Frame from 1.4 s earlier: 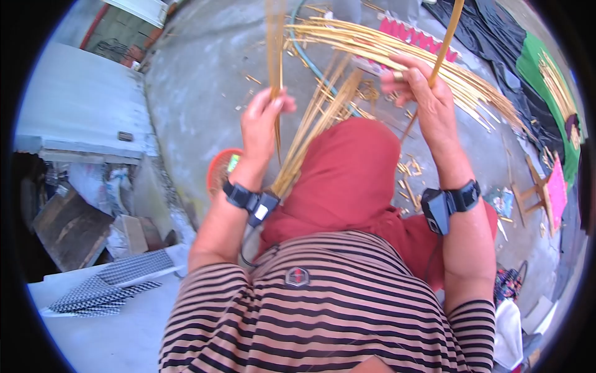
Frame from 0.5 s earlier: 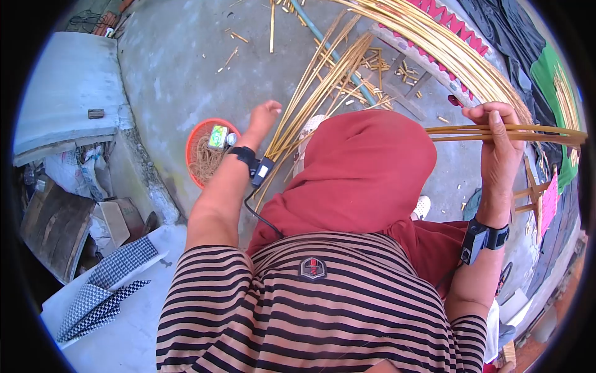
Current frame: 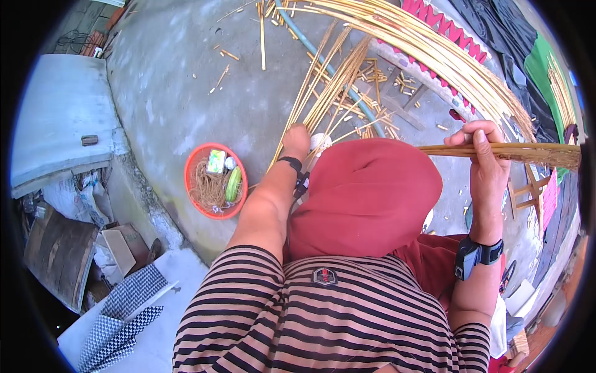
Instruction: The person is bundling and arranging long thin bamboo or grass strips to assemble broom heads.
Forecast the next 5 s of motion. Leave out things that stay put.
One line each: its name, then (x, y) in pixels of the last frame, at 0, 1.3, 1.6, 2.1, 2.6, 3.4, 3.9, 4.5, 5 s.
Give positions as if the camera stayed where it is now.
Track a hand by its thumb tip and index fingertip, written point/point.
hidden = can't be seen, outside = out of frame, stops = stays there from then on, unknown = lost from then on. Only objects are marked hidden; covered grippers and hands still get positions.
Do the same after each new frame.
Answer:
bundle of tasseled broom stalks: (498, 151) (519, 149) (529, 148) (531, 102) (520, 93) (574, 234) (539, 199) (517, 169) (520, 161)
single broom stalk: hidden hidden (291, 110) (296, 91) (250, 116) (568, 200) (534, 178) (524, 158) (525, 149)
left hand: (305, 132)/(302, 130) (308, 134)/(305, 134) (309, 130)/(307, 132) (278, 140)/(277, 138) (233, 179)/(234, 174) (535, 168)/(541, 144) (287, 185)/(282, 173) (288, 169)/(287, 165) (287, 144)/(273, 132)
right hand: (480, 130)/(467, 128) (466, 140)/(454, 142) (466, 134)/(456, 131) (462, 123)/(454, 120) (468, 138)/(459, 131) unknown

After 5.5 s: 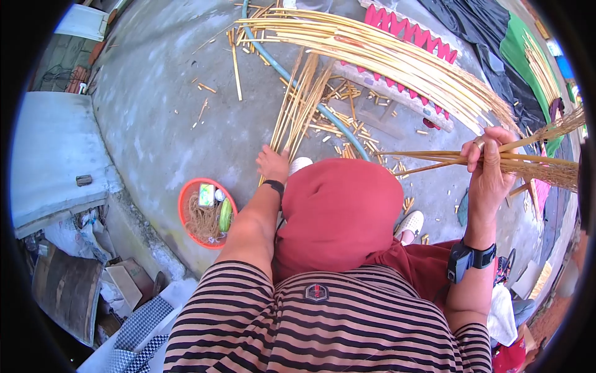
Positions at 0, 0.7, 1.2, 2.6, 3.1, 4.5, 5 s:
bundle of tasseled broom stalks: (498, 160) (496, 171) (501, 175) (534, 201) (535, 182) (494, 164) (488, 155)
single broom stalk: (503, 149) (504, 163) (507, 157) hidden hidden hidden hidden
single broom stalk: hidden (284, 104) (223, 128) hidden hidden hidden hidden
single broom stalk: hidden hidden hidden (346, 143) (390, 158) hidden hidden
left hand: (285, 152)/(267, 146) (278, 141)/(275, 139) (235, 168)/(241, 165) (333, 153)/(342, 139) (342, 143)/(346, 138) (266, 163)/(247, 150) (294, 141)/(269, 130)
right hand: (492, 139)/(487, 128) (498, 157)/(492, 148) (494, 153)/(488, 144) (538, 184)/(535, 175) (532, 163)/(528, 156) (505, 146)/(498, 136) (503, 141)/(496, 129)

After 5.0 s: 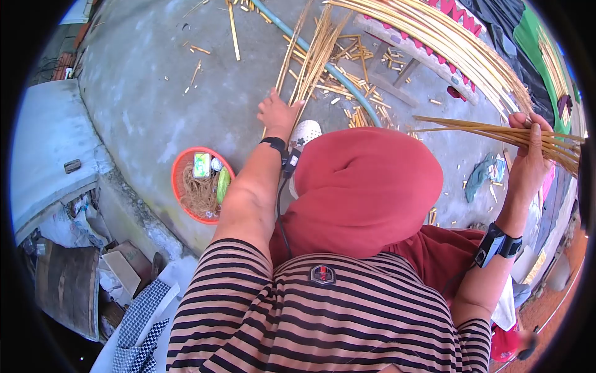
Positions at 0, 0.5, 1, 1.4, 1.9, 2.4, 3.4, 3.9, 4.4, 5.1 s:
bundle of tasseled broom stalks: (521, 137) (514, 127) (502, 119) (504, 124) (507, 125) (510, 126) (523, 152) (516, 148) (510, 139) (516, 139)
small bunch of thin stalks: (307, 75) (277, 97) (247, 145) stops
single broom stalk: hidden hidden hidden hidden hidden hidden hidden hidden (269, 145) (267, 131)
left hand: (300, 102)/(271, 91) (287, 103)/(288, 105) (250, 135)/(246, 126) (270, 142)/(245, 135) (261, 135)/(256, 135) (251, 144)/(252, 141) (408, 98)/(424, 81) (277, 164)/(283, 154) (263, 161)/(259, 157) (275, 157)/(276, 159)
right hand: (537, 126)/(530, 112) (532, 113)/(526, 100) (524, 98)/(515, 84) (525, 104)/(517, 89) unknown

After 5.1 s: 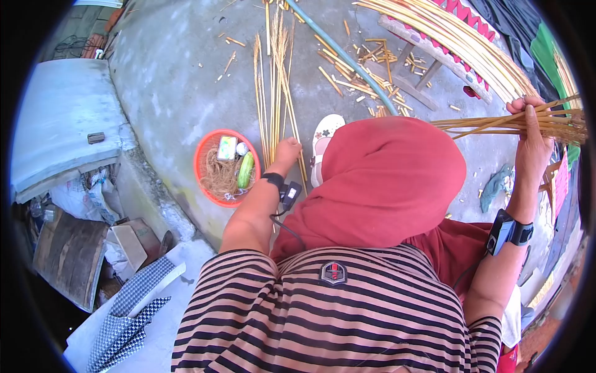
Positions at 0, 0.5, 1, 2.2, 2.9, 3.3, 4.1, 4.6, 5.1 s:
bundle of tasseled broom stalks: (523, 124) (525, 116) (532, 115) hidden hidden hidden hidden hidden hidden
bunch of pale cut stalks: (452, 39) (452, 39) (452, 39) (452, 39) (452, 39) (452, 39) (452, 39) (510, 80) (505, 78)
single broom stalk: (294, 121) (297, 125) (314, 127) hidden hidden hidden hidden hidden hidden
left hand: (300, 146)/(300, 149) (294, 175)/(297, 169) (279, 197)/(279, 194) (474, 36)/(474, 25) (461, 22)/(467, 12) (481, 33)/(477, 14) (491, 64)/(494, 50) (490, 69)/(493, 62) (489, 59)/(485, 56)

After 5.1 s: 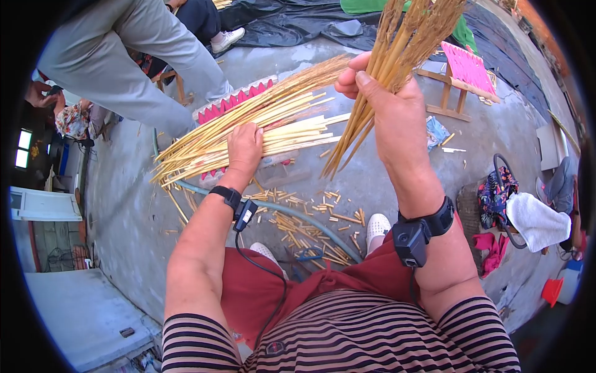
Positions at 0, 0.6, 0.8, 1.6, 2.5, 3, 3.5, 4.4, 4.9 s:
bundle of tasseled broom stalks: (393, 65) (348, 81) (349, 82) (363, 82) (373, 43) (403, 68) (492, 109) (445, 135) (314, 175)
bunch of pale cut stalks: (263, 143) (222, 151) stops
single broom stalk: hidden hidden hidden (260, 94) (258, 96) outside (400, 63) (404, 123) hidden
left hand: (260, 131)/(255, 134) (263, 126)/(261, 124) (261, 122)/(261, 120) (255, 112)/(249, 100) (268, 97)/(268, 96) (226, 35)/(227, 18) (276, 133)/(287, 100) (275, 188)/(288, 173) (261, 177)/(270, 157)
right hand: (361, 73)/(355, 64) (321, 99)/(313, 91) (320, 101)/(312, 94) (332, 108)/(323, 99) (332, 113)/(322, 106) (346, 105)/(336, 100) (366, 139)/(343, 116) (486, 85)/(477, 71) (294, 129)/(296, 117)

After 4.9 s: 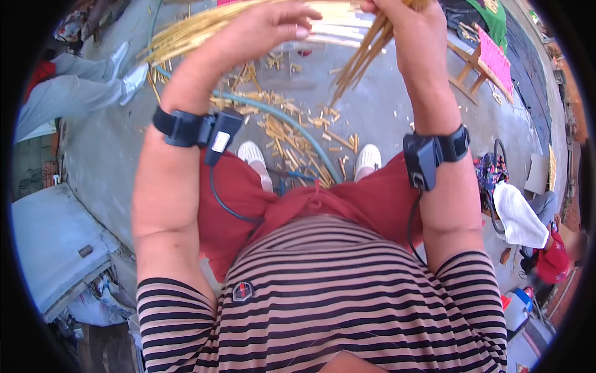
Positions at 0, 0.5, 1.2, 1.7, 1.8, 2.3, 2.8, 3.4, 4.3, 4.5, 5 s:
bundle of tasseled broom stalks: (377, 37) (293, 46) outside (155, 9) (144, 17) (136, 30) (139, 37) outside outside outside outside
blue-handled scissors: (296, 175) (296, 175) (296, 175) (296, 175) (290, 177) (289, 184) (267, 144) (249, 14) hidden hidden (205, 10)
left hand: (303, 32)/(318, 19) (259, 78)/(260, 15) (237, 50)/(244, 46) (178, 32)/(187, 30) (166, 31)/(174, 31) (164, 34)/(169, 35) (160, 29)/(168, 31) outside (308, 42)/(304, 26) (292, 41)/(297, 21) (197, 18)/(201, 17)
right hand: outside (280, 20)/(277, 24) (279, 119)/(288, 91) (302, 184)/(300, 166) (304, 185)/(303, 170) (295, 188)/(301, 187) (286, 129)/(283, 131) (281, 14)/(277, 14) outside outside outside

